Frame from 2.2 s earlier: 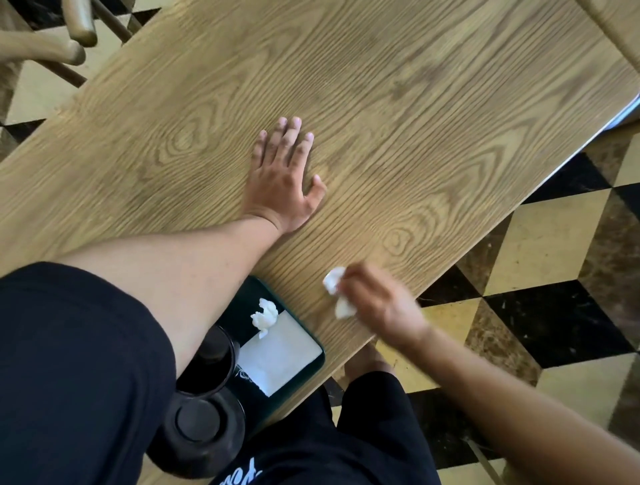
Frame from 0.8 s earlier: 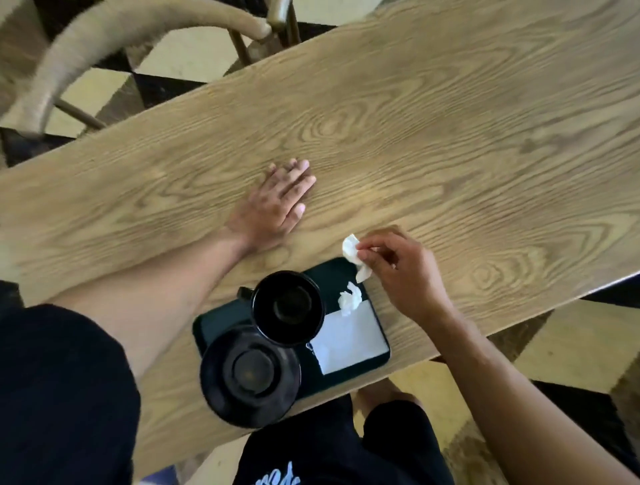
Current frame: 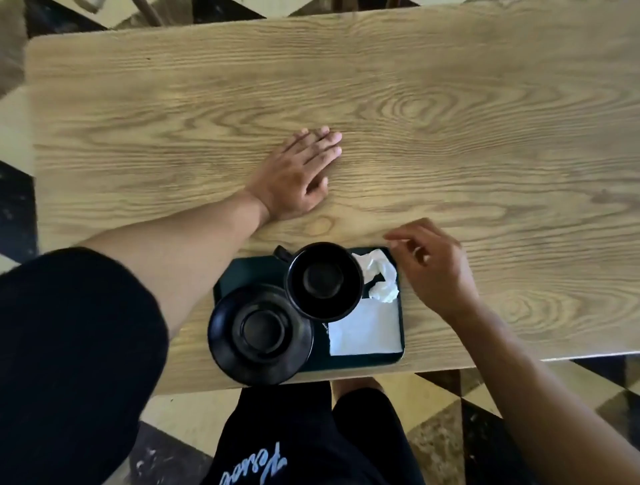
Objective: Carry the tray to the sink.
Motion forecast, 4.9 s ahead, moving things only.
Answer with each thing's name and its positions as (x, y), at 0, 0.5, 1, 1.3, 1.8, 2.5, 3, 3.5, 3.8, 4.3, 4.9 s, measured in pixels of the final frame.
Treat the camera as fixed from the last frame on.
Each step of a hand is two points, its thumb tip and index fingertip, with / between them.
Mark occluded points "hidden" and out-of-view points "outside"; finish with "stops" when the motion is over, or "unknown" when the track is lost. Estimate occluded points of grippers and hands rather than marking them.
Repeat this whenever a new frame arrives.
crumpled white napkin: (373, 264) (373, 264) (373, 264) (373, 264) (373, 264) (375, 263) (335, 263) (242, 285) (129, 337) outside outside
dark green tray: (313, 318) (313, 318) (313, 318) (313, 318) (313, 307) (313, 308) (283, 322) (208, 350) (115, 400) outside outside
black cup: (324, 281) (324, 281) (324, 281) (324, 281) (324, 281) (323, 278) (280, 290) (174, 331) (48, 395) outside outside
black saucer: (260, 334) (260, 334) (260, 334) (260, 334) (260, 334) (262, 331) (231, 359) (151, 407) (54, 469) outside outside
flat folded white napkin: (365, 327) (365, 327) (365, 327) (365, 327) (365, 327) (365, 324) (336, 331) (260, 354) (158, 407) outside outside
small white tissue wad: (384, 290) (384, 290) (384, 290) (384, 290) (384, 290) (383, 289) (346, 290) (255, 314) (141, 368) outside outside
left hand: (321, 179)/(327, 149) (192, 255)/(184, 229) (218, 396)/(221, 404) (210, 358)/(212, 365) (207, 291)/(221, 297) (220, 301)/(227, 305) (181, 330)/(188, 338) (97, 385)/(107, 386) outside/(14, 454) outside outside
right hand: (394, 242)/(387, 240) (435, 295)/(426, 292) (406, 398)/(412, 418) (410, 343)/(408, 355) (402, 283)/(390, 297) (398, 283)/(384, 286) (363, 279)/(352, 285) (278, 292)/(269, 301) (186, 328)/(182, 340) (25, 358)/(31, 361) outside

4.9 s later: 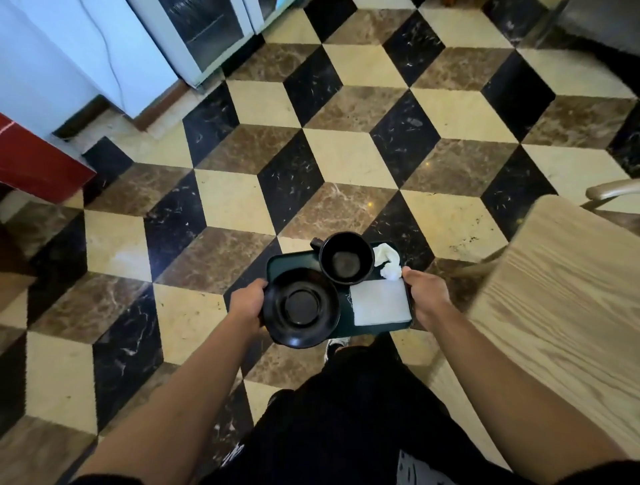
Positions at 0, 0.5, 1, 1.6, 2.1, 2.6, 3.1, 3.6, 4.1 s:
crumpled white napkin: (386, 255) (393, 174) (425, 111) (481, 46) outside outside outside outside outside
dark green tray: (339, 291) (344, 207) (372, 133) (426, 65) (502, 19) outside outside outside outside
black cup: (346, 258) (355, 165) (392, 93) (451, 22) outside outside outside outside outside
black saucer: (301, 307) (307, 206) (337, 121) (395, 44) outside outside outside outside outside
flat folded white napkin: (380, 302) (378, 214) (399, 142) (451, 71) (534, 20) outside outside outside outside
small white tissue wad: (391, 271) (395, 190) (422, 126) (475, 61) (555, 11) outside outside outside outside
left hand: (268, 284)/(269, 287) (282, 188)/(284, 191) (322, 98)/(321, 106) (383, 29)/(383, 34) outside outside outside outside outside
right hand: (400, 267)/(394, 271) (407, 193)/(400, 198) (433, 134)/(427, 132) (488, 69)/(479, 66) (564, 20)/(555, 17) outside outside outside outside

